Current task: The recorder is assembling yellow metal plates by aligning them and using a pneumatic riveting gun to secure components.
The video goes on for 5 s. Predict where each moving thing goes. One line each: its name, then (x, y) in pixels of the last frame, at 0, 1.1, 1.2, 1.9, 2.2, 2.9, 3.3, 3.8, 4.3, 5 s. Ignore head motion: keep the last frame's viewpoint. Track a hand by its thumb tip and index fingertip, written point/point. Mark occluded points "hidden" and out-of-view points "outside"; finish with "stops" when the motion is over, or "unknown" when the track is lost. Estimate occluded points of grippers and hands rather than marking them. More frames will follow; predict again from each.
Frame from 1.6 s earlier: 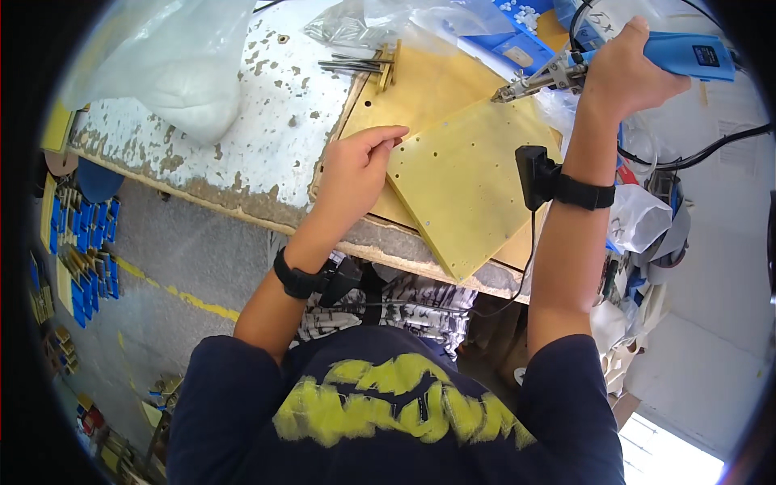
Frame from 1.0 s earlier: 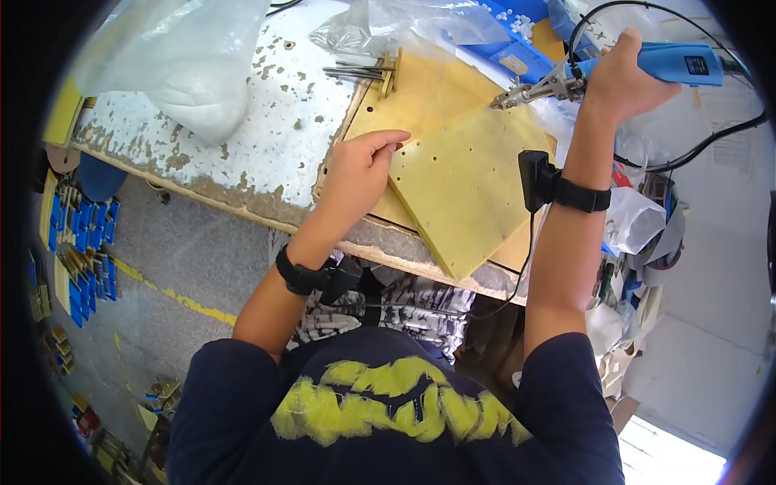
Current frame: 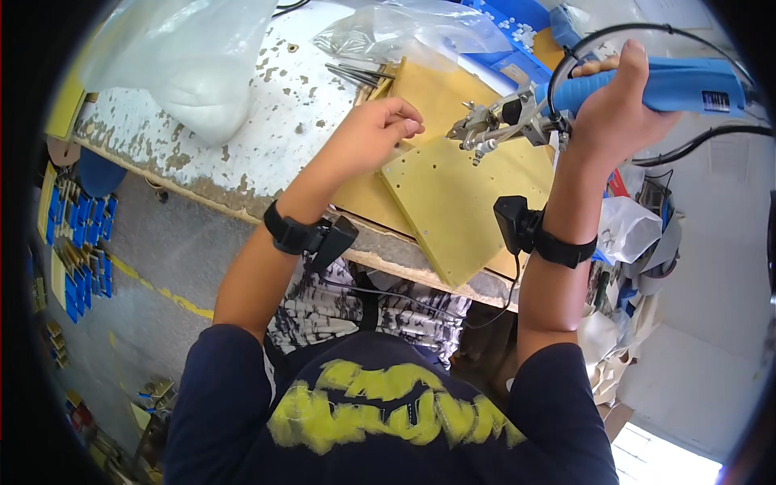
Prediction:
blue pneumatic riveting gun: (616, 93) (605, 88) (605, 88) (590, 118) (570, 125) (525, 113) (531, 118) (564, 135) (592, 233) (572, 241)
left hand: (413, 125)/(416, 124) (429, 141)/(440, 135) (427, 141)/(440, 136) (399, 122)/(405, 113) (378, 150)/(387, 142) (384, 156)/(390, 144) (387, 161)/(394, 150) (374, 191)/(391, 173) (375, 181)/(389, 164) (385, 181)/(388, 168)
right hand: (629, 41)/(646, 60) (617, 40)/(639, 60) (617, 40)/(639, 58) (644, 59)/(645, 71) (611, 69)/(616, 62) (562, 29)/(613, 48) (583, 31)/(619, 63) (650, 76)/(650, 82) (667, 207)/(678, 192) (654, 208)/(659, 199)

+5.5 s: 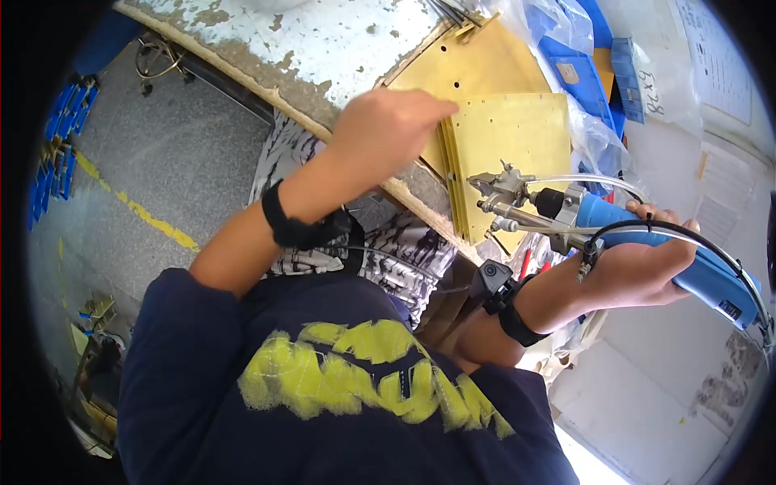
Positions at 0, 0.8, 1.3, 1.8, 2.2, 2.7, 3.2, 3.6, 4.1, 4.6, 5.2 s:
blue pneumatic riveting gun: (618, 228) (623, 228) (634, 243) (631, 305) (627, 340) stops
T-shaped metal pin tool with yellow handle: hidden hidden hidden hidden hidden (468, 31) (526, 271) (457, 252) (442, 238) (462, 221) (469, 217)
left hand: (436, 121)/(450, 111) (440, 184)/(463, 172) (437, 191)/(462, 177) (432, 154)/(437, 147) (421, 164)/(426, 159) (413, 212)/(418, 198) (453, 270)/(472, 205) (432, 242)/(445, 212) (423, 212)/(425, 205) (430, 208)/(434, 198) (472, 171)/(469, 165)
right hand: (691, 233)/(684, 218) (692, 239)/(688, 225) (695, 252)/(693, 238) (668, 312)/(666, 301) (649, 330)/(658, 338) (471, 40)/(466, 29) (550, 269)/(543, 252) (464, 251)/(465, 238) (448, 234)/(453, 230) (473, 217)/(473, 212) (500, 219)/(487, 213)

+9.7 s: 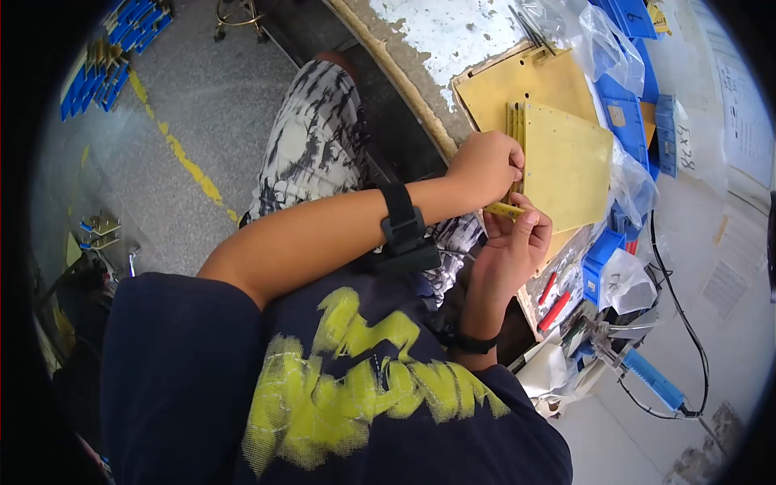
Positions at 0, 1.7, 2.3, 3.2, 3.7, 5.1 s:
T-shaped metal pin tool with yellow handle: (506, 210) (566, 262) (568, 269) (515, 217) (527, 218) (417, 61)
left hand: (520, 173)/(517, 167) (519, 179)/(518, 173) (515, 170)/(510, 165) (521, 173)/(519, 162) (521, 173)/(518, 167) (392, 56)/(413, 48)
right hand: (538, 214)/(526, 208) (592, 271)/(583, 259) (593, 279)/(584, 266) (533, 214)/(526, 206) (561, 216)/(546, 207) (637, 406)/(641, 400)

